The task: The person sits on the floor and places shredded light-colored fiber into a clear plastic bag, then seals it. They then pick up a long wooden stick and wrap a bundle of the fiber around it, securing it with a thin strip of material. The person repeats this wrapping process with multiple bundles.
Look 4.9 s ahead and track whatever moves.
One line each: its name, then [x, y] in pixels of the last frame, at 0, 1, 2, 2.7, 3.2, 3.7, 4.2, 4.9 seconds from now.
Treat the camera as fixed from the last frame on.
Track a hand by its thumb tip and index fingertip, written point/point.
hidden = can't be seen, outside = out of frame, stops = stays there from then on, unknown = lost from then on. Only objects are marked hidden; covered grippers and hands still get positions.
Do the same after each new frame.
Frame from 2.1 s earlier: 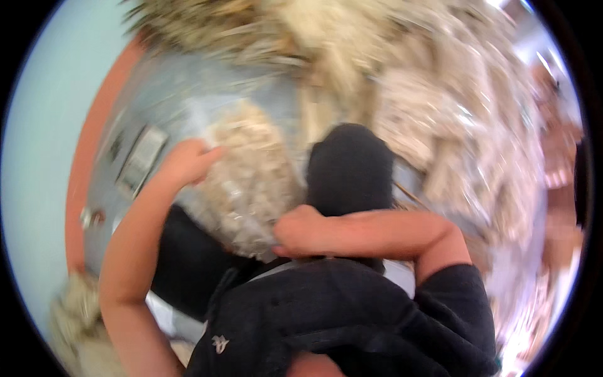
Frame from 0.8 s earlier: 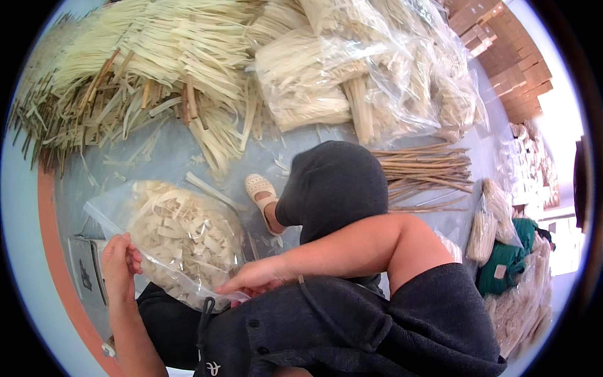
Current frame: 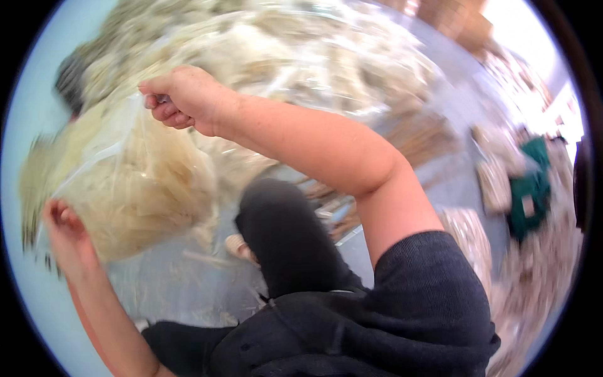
clear plastic bag of pale strip pieces: [137, 184] [505, 232] hidden hidden hidden hidden hidden hidden
long light-brown wooden stick: hidden hidden hidden [158, 169] [133, 188] [113, 246] [120, 336] [176, 313]
bundle of pale flat strips: hidden hidden hidden [135, 157] [135, 196] [131, 241] outside [173, 322]
left hand: [52, 206]/[57, 203] [133, 254]/[139, 255] unknown
right hand: [146, 92]/[158, 106] [428, 193]/[427, 193] [129, 170]/[126, 163] [163, 192]/[166, 188] [187, 217]/[188, 219] [154, 22]/[156, 31] [142, 100]/[137, 106] [173, 245]/[175, 251]

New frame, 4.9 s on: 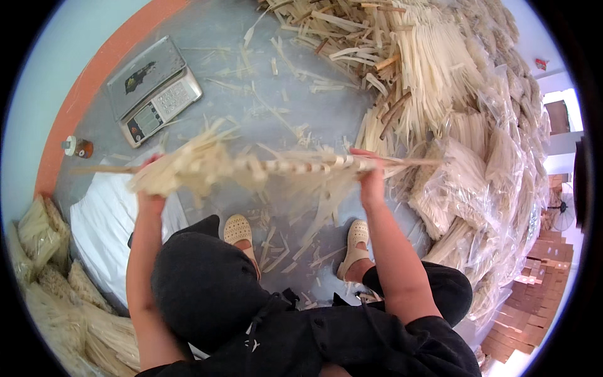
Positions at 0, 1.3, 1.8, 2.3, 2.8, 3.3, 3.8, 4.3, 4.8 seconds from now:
long light-brown wooden stick: [269, 166] [288, 168] [370, 172] [412, 189] [428, 241] [452, 275] hidden hidden hidden
bundle of pale flat strips: [259, 172] [238, 161] [254, 177] [245, 174] [270, 195] [270, 195] [270, 195] [234, 169] [253, 122]
left hand: [147, 164]/[156, 156] [307, 173]/[314, 149] [300, 166]/[312, 150] [292, 169]/[298, 161] [334, 161]/[331, 149] [451, 231]/[441, 221] [171, 134]/[165, 137] [210, 149]/[202, 152] [255, 125]/[259, 136]
right hand: [375, 156]/[358, 152] [322, 173]/[331, 171] [461, 185]/[465, 185] [458, 199]/[459, 198] [489, 272]/[490, 275] [453, 303]/[458, 295] [452, 219]/[445, 219] [251, 185]/[274, 183] [261, 121]/[271, 100]

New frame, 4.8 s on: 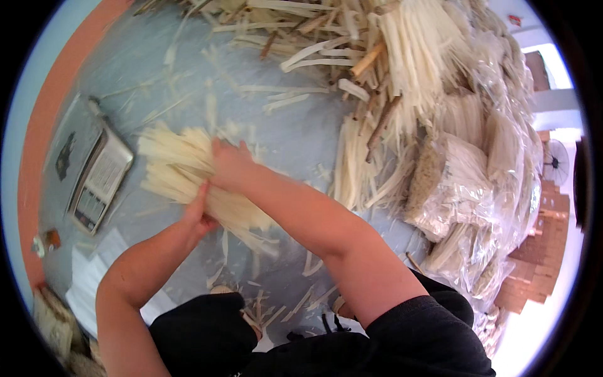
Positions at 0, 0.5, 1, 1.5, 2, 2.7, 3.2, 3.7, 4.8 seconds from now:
bundle of pale flat strips: [203, 179] [225, 82] [217, 81] stops
long tan wooden stick: hidden hidden [358, 111] [313, 133] [285, 291] [237, 308] [227, 291] [242, 286] [300, 238]
bundle of pale flat strips: hidden hidden [408, 95] [338, 138] [294, 316] [229, 341] [229, 312] [233, 300] [263, 295]
left hand: [207, 179]/[217, 185] [211, 88]/[210, 112] [326, 196]/[317, 190] [157, 339]/[157, 334] [153, 375]/[152, 376] [99, 357]/[85, 342] [110, 319]/[117, 305] [137, 306]/[153, 289] [326, 244]/[330, 218]
right hand: [212, 175]/[218, 140] [397, 0]/[386, 9] [261, 252]/[261, 246] [500, 126]/[483, 119] [427, 150]/[423, 152] [434, 170]/[428, 166] [403, 208]/[377, 205] [334, 249]/[301, 246] [349, 220]/[345, 215]

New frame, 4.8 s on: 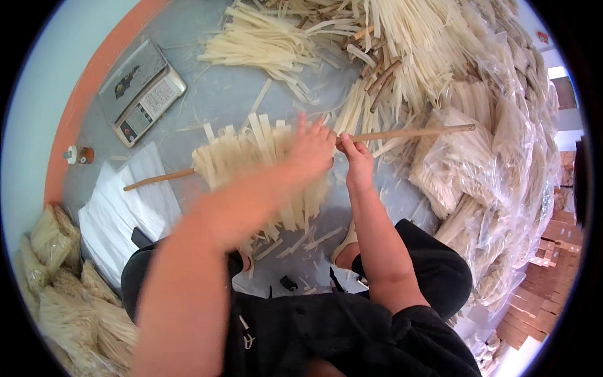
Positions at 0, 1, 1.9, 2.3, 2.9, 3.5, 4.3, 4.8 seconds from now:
long tan wooden stick: [306, 148] [387, 153] [495, 303] hidden hidden hidden hidden hidden
bundle of pale flat strips: [264, 170] [282, 195] [321, 225] [321, 225] [277, 191] [274, 189] [270, 185] [250, 170]
small bunch of pale strips: [352, 106] [352, 106] [352, 106] [352, 106] [350, 124] [328, 189] [328, 189] hidden
small bunch of pale strips: hidden [377, 126] [377, 126] [377, 126] [377, 126] [374, 132] [370, 165] hidden
left hand: [327, 156]/[331, 133] [312, 165]/[309, 160] [482, 279]/[482, 270] [279, 146]/[277, 137] [231, 176]/[209, 193] unknown
right hand: [347, 136]/[345, 136] [384, 139]/[381, 151] [505, 285]/[501, 286] [412, 297]/[408, 295] [337, 134]/[365, 121] [366, 128]/[373, 125] [364, 178]/[368, 168] [256, 177]/[249, 149]

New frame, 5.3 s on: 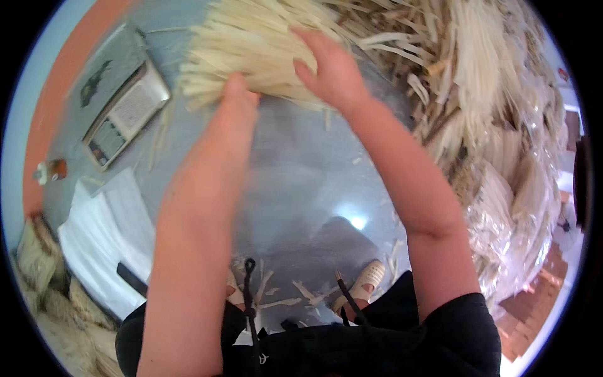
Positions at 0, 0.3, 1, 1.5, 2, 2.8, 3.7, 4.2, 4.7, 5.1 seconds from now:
bundle of pale flat strips: [254, 55] [263, 56] [243, 61] stops
curved orange-brown wooden stick: hidden hidden hidden hidden [509, 81] [479, 103] [304, 338] [255, 251] [260, 252] [324, 279]
bundle of pale flat strips: hidden hidden hidden hidden [528, 90] [445, 113] [306, 342] [258, 249] [248, 245] [293, 294]
thin handful of pale strips: [424, 193] [421, 193] [233, 180] hidden hidden hidden hidden hidden hidden hidden
left hand: [237, 65]/[237, 64] [210, 63]/[215, 69] [203, 215]/[205, 210] [205, 218]/[210, 214] [202, 254]/[208, 244] [140, 292]/[136, 275] [65, 311]/[46, 307] [90, 269]/[92, 255] [130, 254]/[143, 232] [152, 231]/[192, 241]
right hand: [301, 64]/[296, 32] [405, 178]/[422, 172] [268, 234]/[270, 208] outside [479, 109]/[480, 110] [485, 197]/[476, 185] [526, 195]/[514, 183] [433, 202]/[415, 189] [379, 236]/[352, 215] [424, 287]/[396, 264]

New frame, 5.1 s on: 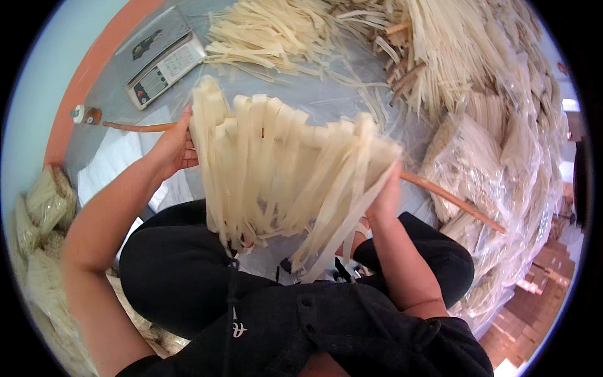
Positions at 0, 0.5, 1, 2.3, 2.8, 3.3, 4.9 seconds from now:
curved orange-brown wooden stick: [311, 141] [336, 142] [350, 145] [468, 199] [471, 302] hidden hidden
bundle of pale flat strips: [287, 170] [299, 157] [291, 150] [288, 145] stops
left hand: [191, 108]/[215, 130] [266, 109]/[259, 94] [374, 160]/[390, 140] [355, 138]/[358, 121] [465, 255]/[462, 248] [434, 307]/[440, 287] unknown
right hand: [396, 152]/[370, 140] [388, 157]/[385, 154] [402, 157]/[399, 155] unknown

